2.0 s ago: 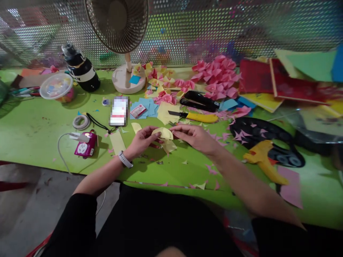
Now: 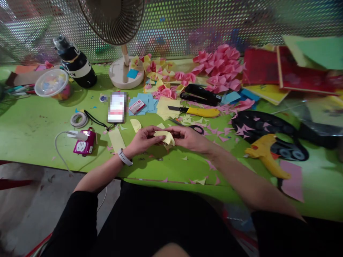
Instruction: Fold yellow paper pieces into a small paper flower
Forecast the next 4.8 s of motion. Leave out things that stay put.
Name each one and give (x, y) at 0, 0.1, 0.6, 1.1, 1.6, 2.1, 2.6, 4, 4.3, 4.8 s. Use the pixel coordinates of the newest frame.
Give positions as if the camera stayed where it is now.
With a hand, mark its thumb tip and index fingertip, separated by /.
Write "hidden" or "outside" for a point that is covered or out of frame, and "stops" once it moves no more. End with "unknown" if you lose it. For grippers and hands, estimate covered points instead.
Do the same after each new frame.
yellow folded paper flower: (165, 137) (165, 138) (166, 138) (167, 140) (168, 141) (164, 137) (163, 133) (163, 129) (163, 131) (164, 133)
left hand: (167, 139)/(165, 134) (167, 139)/(165, 134) (168, 147)/(166, 132) (167, 147)/(171, 131) (167, 144)/(168, 139) (167, 144)/(167, 129) (167, 145)/(164, 128) (159, 132)/(164, 128) (159, 133)/(165, 128) (156, 136)/(164, 128)
right hand: (166, 143)/(159, 134) (166, 144)/(159, 135) (167, 145)/(159, 134) (164, 144)/(160, 141) (167, 143)/(161, 135) (164, 141)/(159, 130) (167, 135)/(165, 123) (173, 129)/(170, 122) (171, 130)/(169, 122) (169, 137)/(162, 129)

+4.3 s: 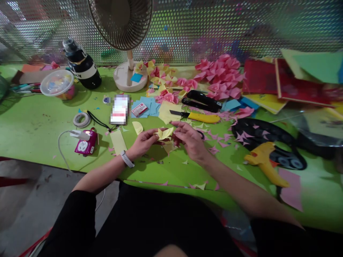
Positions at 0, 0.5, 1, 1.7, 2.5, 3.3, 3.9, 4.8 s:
yellow folded paper flower: (165, 133) (166, 136) (165, 138) (166, 141) (167, 140) (167, 138) (165, 138) (163, 137)
left hand: (161, 136)/(166, 131) (158, 139)/(165, 131) (156, 139)/(165, 133) (159, 140)/(166, 135) (159, 145)/(168, 133) (162, 144)/(166, 128) (162, 139)/(166, 135) (164, 138)/(166, 135)
right hand: (173, 134)/(171, 126) (170, 140)/(163, 132) (170, 138)/(163, 135) (167, 142)/(163, 140) (169, 140)/(161, 137) (170, 145)/(160, 141) (170, 140)/(161, 136) (170, 139)/(173, 140)

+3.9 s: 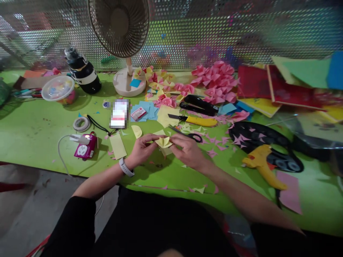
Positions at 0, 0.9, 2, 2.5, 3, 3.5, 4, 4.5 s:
right hand: (168, 144)/(160, 140) (168, 143)/(171, 143) (166, 145)/(163, 143) (169, 142)/(165, 141) (170, 142)/(165, 141) (170, 141)/(166, 141) (171, 143)/(164, 142) (166, 146)/(159, 140)

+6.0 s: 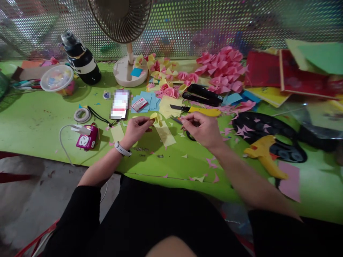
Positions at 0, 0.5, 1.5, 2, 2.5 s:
left hand: (156, 121)/(154, 124) (153, 124)/(148, 134) (138, 124)/(135, 115) (132, 120)/(136, 116) (151, 124)/(152, 121)
right hand: (180, 123)/(180, 125) (178, 128)/(174, 129) (205, 116)/(205, 114) (204, 117)/(203, 117) (204, 115)/(203, 111)

